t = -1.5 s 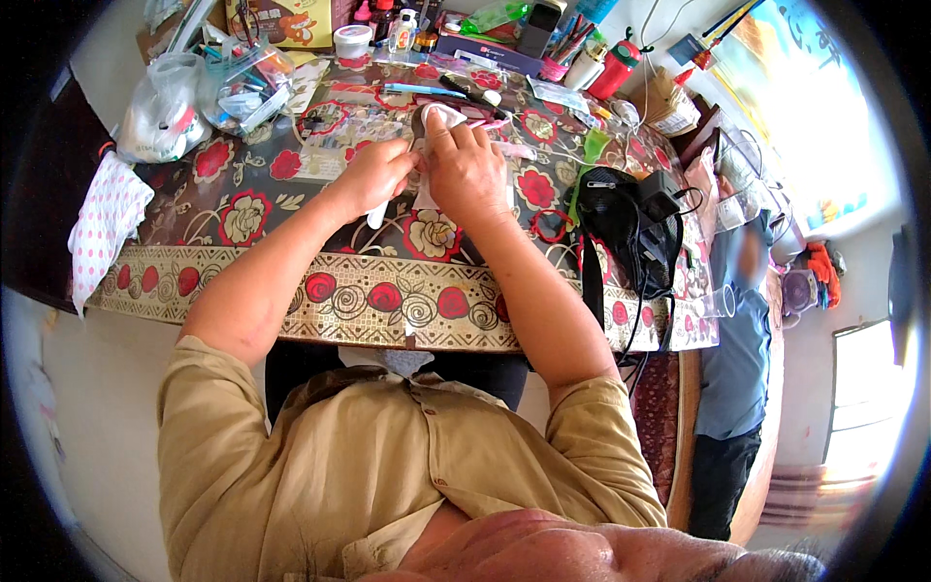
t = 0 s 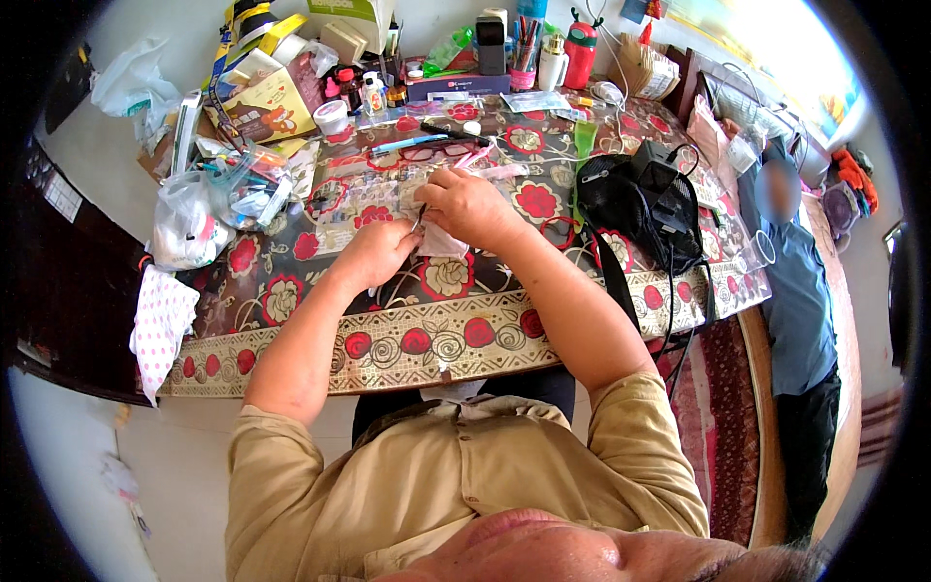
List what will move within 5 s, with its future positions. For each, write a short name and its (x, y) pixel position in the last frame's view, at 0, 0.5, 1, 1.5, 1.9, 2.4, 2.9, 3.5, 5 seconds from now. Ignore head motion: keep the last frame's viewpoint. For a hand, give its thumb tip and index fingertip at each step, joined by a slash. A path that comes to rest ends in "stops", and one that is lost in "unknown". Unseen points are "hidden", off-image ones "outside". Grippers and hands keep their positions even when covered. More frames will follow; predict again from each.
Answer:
magnifying glass with white handle: (420, 215) (429, 203) (422, 204) (436, 206) (453, 208) (454, 208) (445, 208) (428, 221) (431, 212)
white cloth: (442, 237) (447, 218) (437, 233) (448, 229) (465, 229) (464, 231) (457, 238) (446, 248) (441, 247)
left hand: (418, 238)/(411, 240) (428, 225)/(427, 240) (414, 231)/(408, 238) (430, 229)/(425, 231) (452, 233)/(451, 234) (453, 235)/(452, 237) (442, 236)/(448, 245) (414, 243)/(403, 244) (423, 240)/(416, 243)
right hand: (433, 214)/(421, 196) (433, 176)/(434, 172) (425, 201)/(429, 187) (442, 192)/(443, 184) (456, 191)/(457, 184) (459, 194)/(461, 192) (447, 196)/(446, 194) (435, 222)/(437, 202) (434, 205)/(438, 197)

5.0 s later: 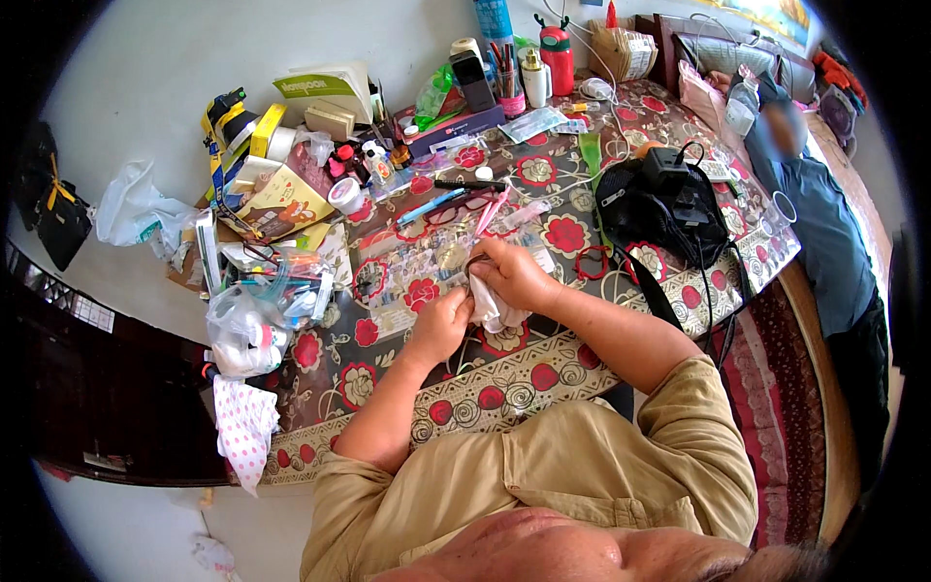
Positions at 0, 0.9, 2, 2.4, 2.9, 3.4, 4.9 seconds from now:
magnifying glass with white handle: (471, 274) (468, 279) (463, 271) (471, 287) (473, 272) (473, 284) (225, 238)
left hand: (471, 301)/(466, 304) (463, 305)/(461, 305) (462, 297)/(457, 298) (467, 309)/(462, 309) (474, 302)/(472, 300) (467, 307)/(460, 308) (254, 249)/(260, 248)
right hand: (474, 269)/(475, 260) (474, 279)/(477, 265) (471, 277)/(476, 255) (479, 282)/(478, 266) (472, 270)/(473, 261) (480, 280)/(479, 267) (474, 287)/(475, 280)

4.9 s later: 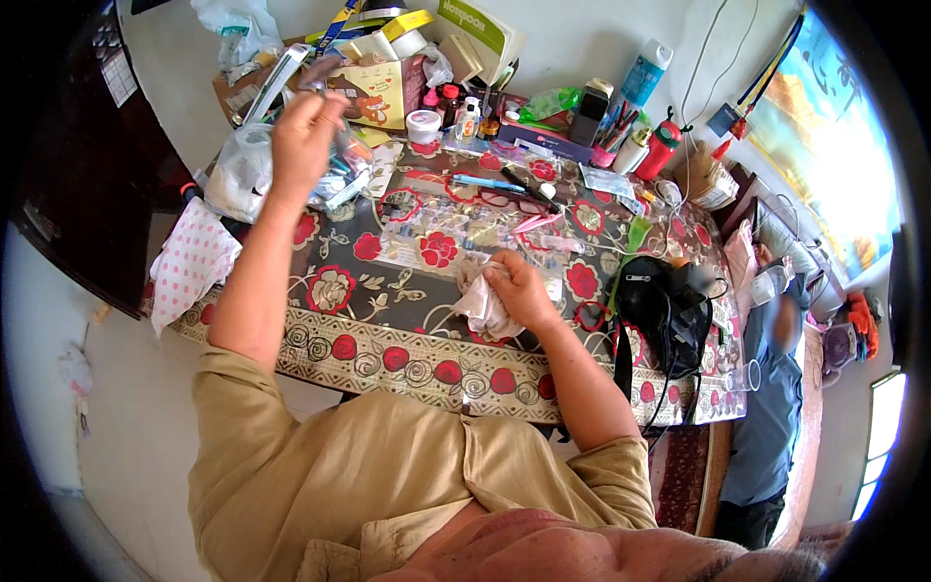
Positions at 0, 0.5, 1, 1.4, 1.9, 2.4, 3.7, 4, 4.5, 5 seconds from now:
magnifying glass with white handle: (320, 76) (302, 119) (310, 117) (319, 114) stops
white cloth: (483, 303) (482, 302) (483, 302) (479, 306) (478, 309) (478, 307) (525, 273) (518, 280) (515, 282) (522, 285)
left hand: (342, 103)/(344, 108) (297, 112)/(290, 116) (301, 119)/(302, 104) (454, 206)/(462, 201) (492, 203)/(499, 189) (520, 239)/(524, 223) (531, 237)/(530, 234) (534, 238)/(531, 234) (520, 226)/(519, 228) (487, 214)/(491, 216)
right hand: (486, 271)/(489, 267) (485, 271)/(489, 266) (484, 272)/(488, 266) (479, 283)/(481, 274) (476, 287)/(478, 273) (477, 290)/(479, 276) (553, 234)/(549, 228) (534, 240)/(534, 234) (534, 240)/(530, 240) (537, 254)/(535, 255)

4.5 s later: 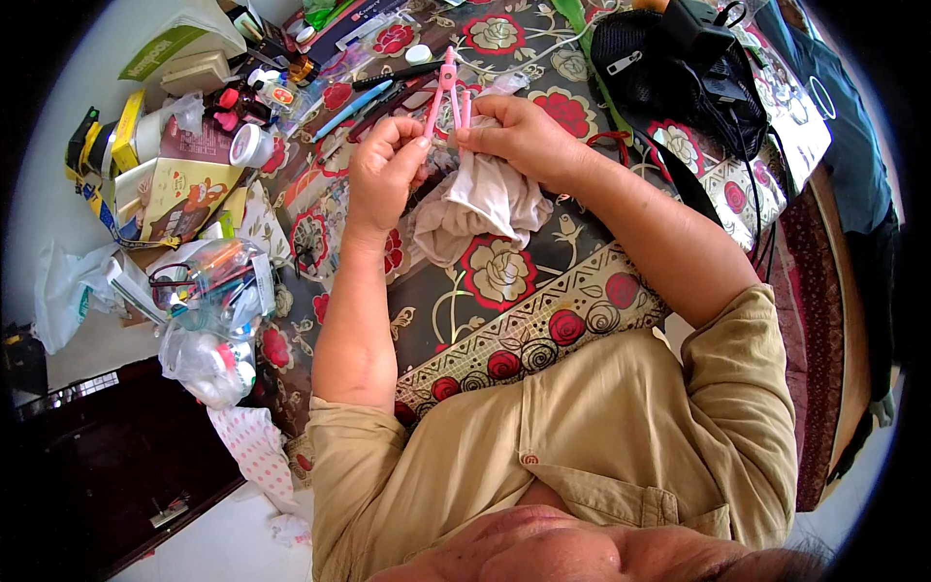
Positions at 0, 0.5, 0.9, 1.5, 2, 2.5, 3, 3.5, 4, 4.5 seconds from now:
white cloth: (483, 201) (493, 200) (496, 207) (497, 182) (477, 187) (484, 180) (488, 197) (497, 167) (490, 190) (490, 197)
pink drawing compass: (448, 93) (421, 120) (424, 139) (383, 132) (370, 103) (432, 123) (444, 132) (449, 140) stops
left hand: (424, 136)/(426, 137) (380, 162)/(387, 157) (386, 144)/(404, 122) (357, 132)/(367, 126) (362, 118)/(356, 118) (433, 136)/(434, 127) (454, 148)/(442, 138) (459, 156)/(447, 144) (452, 155)/(444, 146) (452, 160)/(440, 147)
right hand: (454, 136)/(452, 134) (473, 149)/(475, 148) (478, 169)/(474, 159) (471, 104)/(468, 111) (465, 132)/(450, 123) (471, 102)/(457, 103) (458, 123)/(448, 121) (490, 72)/(476, 75) (462, 111)/(451, 111) (456, 127)/(448, 127)

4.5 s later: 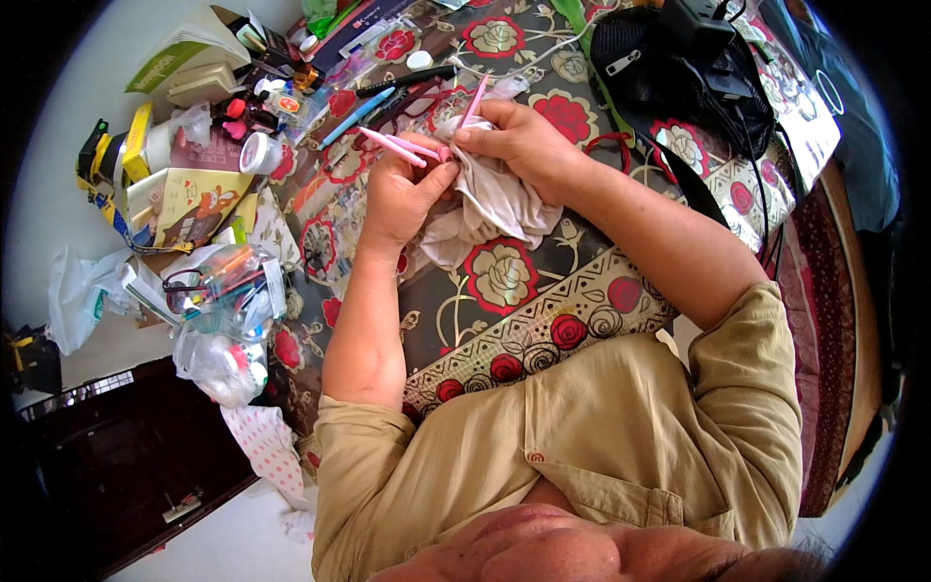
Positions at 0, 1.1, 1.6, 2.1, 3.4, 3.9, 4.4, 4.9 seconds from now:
white cloth: (492, 202) (498, 170) (493, 177) (491, 204) (494, 197) (491, 208) (496, 174) (494, 195)
right hand: (456, 134)/(449, 133) (485, 88)/(469, 87) (473, 99)/(459, 100) (452, 140)/(442, 136) (459, 123)/(449, 125) (451, 148)/(444, 142) (478, 94)/(467, 95) (460, 124)/(451, 123)

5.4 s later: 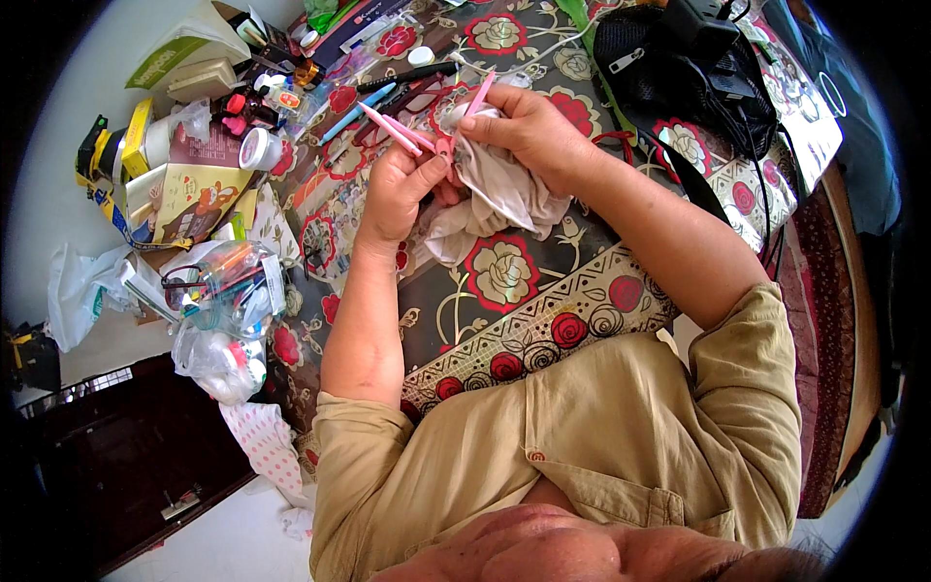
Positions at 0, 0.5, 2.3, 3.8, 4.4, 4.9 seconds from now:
right hand: (460, 121)/(450, 119) (472, 99)/(457, 97) (452, 146)/(441, 145) (477, 98)/(466, 102) (457, 138)/(450, 134) (471, 101)/(462, 103)

